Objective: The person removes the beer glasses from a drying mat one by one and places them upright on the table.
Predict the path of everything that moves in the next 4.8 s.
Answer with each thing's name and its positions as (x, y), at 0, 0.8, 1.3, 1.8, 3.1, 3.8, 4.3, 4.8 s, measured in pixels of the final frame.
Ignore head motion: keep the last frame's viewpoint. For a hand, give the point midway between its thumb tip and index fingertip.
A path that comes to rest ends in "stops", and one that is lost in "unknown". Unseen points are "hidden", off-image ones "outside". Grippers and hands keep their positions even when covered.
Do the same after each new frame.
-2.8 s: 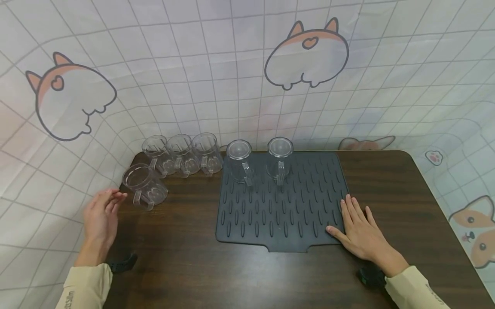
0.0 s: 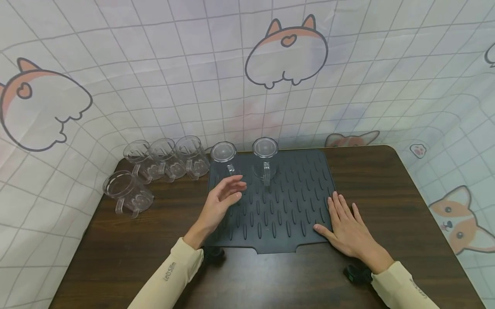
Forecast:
clear beer mug with handle: (265, 160) (265, 160) (265, 160) (265, 160) (272, 159) (272, 162) (274, 164) (276, 167)
left hand: (241, 184) (256, 178) (261, 175) (266, 175) (270, 178) (270, 183) (270, 186) (270, 188)

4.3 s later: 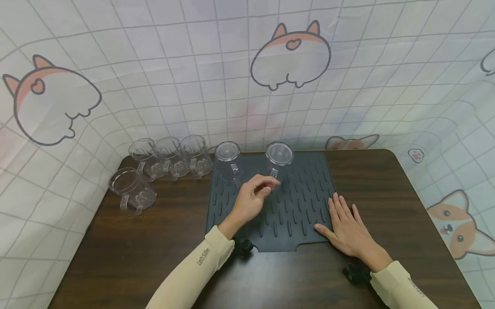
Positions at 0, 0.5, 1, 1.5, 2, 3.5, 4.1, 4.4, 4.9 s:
clear beer mug with handle: (277, 164) (279, 167) (283, 171) (283, 179) (282, 181) (283, 186) stops
left hand: (272, 185) (273, 187) (274, 193) (274, 197) (270, 201) (282, 212) (281, 214) (280, 214) (285, 213)

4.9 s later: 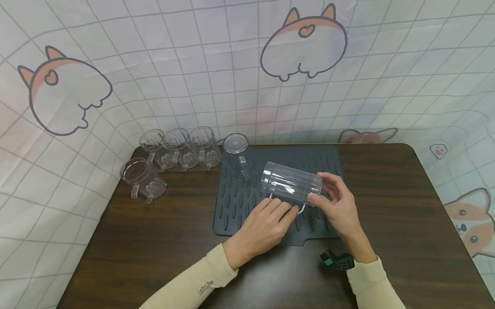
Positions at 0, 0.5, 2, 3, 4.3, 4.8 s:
clear beer mug with handle: (292, 184) (293, 183) (296, 173) (287, 176) (283, 175) (278, 175)
left hand: (293, 208) (285, 203) (262, 191) (261, 193) (255, 189) (250, 190)
right hand: (310, 184) (312, 184) (316, 178) (308, 180) (306, 180) (321, 172)

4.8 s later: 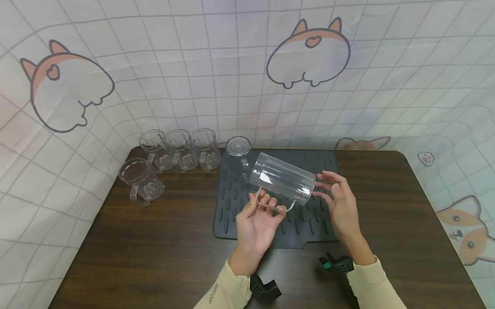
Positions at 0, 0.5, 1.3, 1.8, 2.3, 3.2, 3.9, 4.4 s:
clear beer mug with handle: (282, 179) (273, 180) (258, 181) (239, 183) (220, 180) (180, 183) (174, 179) (169, 175)
left hand: (255, 193) (248, 194) (236, 192) (222, 195) (205, 197) (174, 197) (170, 192) (169, 190)
right hand: (323, 177) (332, 180) (331, 190) (333, 198) (333, 205) unknown

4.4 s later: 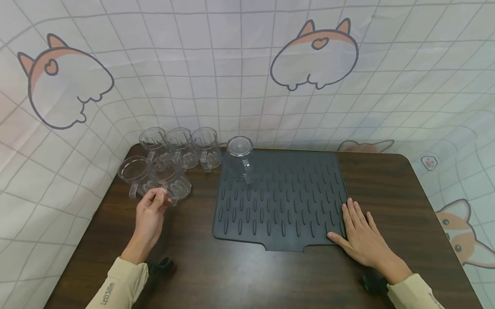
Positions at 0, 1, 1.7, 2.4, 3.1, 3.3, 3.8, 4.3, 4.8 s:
left hand: (168, 190) (167, 188) (162, 191) (156, 183) (186, 175) (195, 174) (213, 175) (224, 174) (233, 174)

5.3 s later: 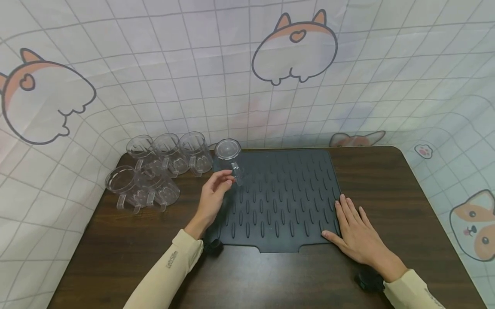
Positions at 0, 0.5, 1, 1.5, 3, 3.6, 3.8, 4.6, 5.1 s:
clear beer mug with handle: (230, 160) (230, 160) (230, 160) (229, 160) (232, 157) (238, 156) (239, 155) (244, 160) (243, 166)
left hand: (231, 176) (235, 175) (238, 175) (240, 175) (240, 175) (238, 178) (238, 178) (238, 183) (234, 189)

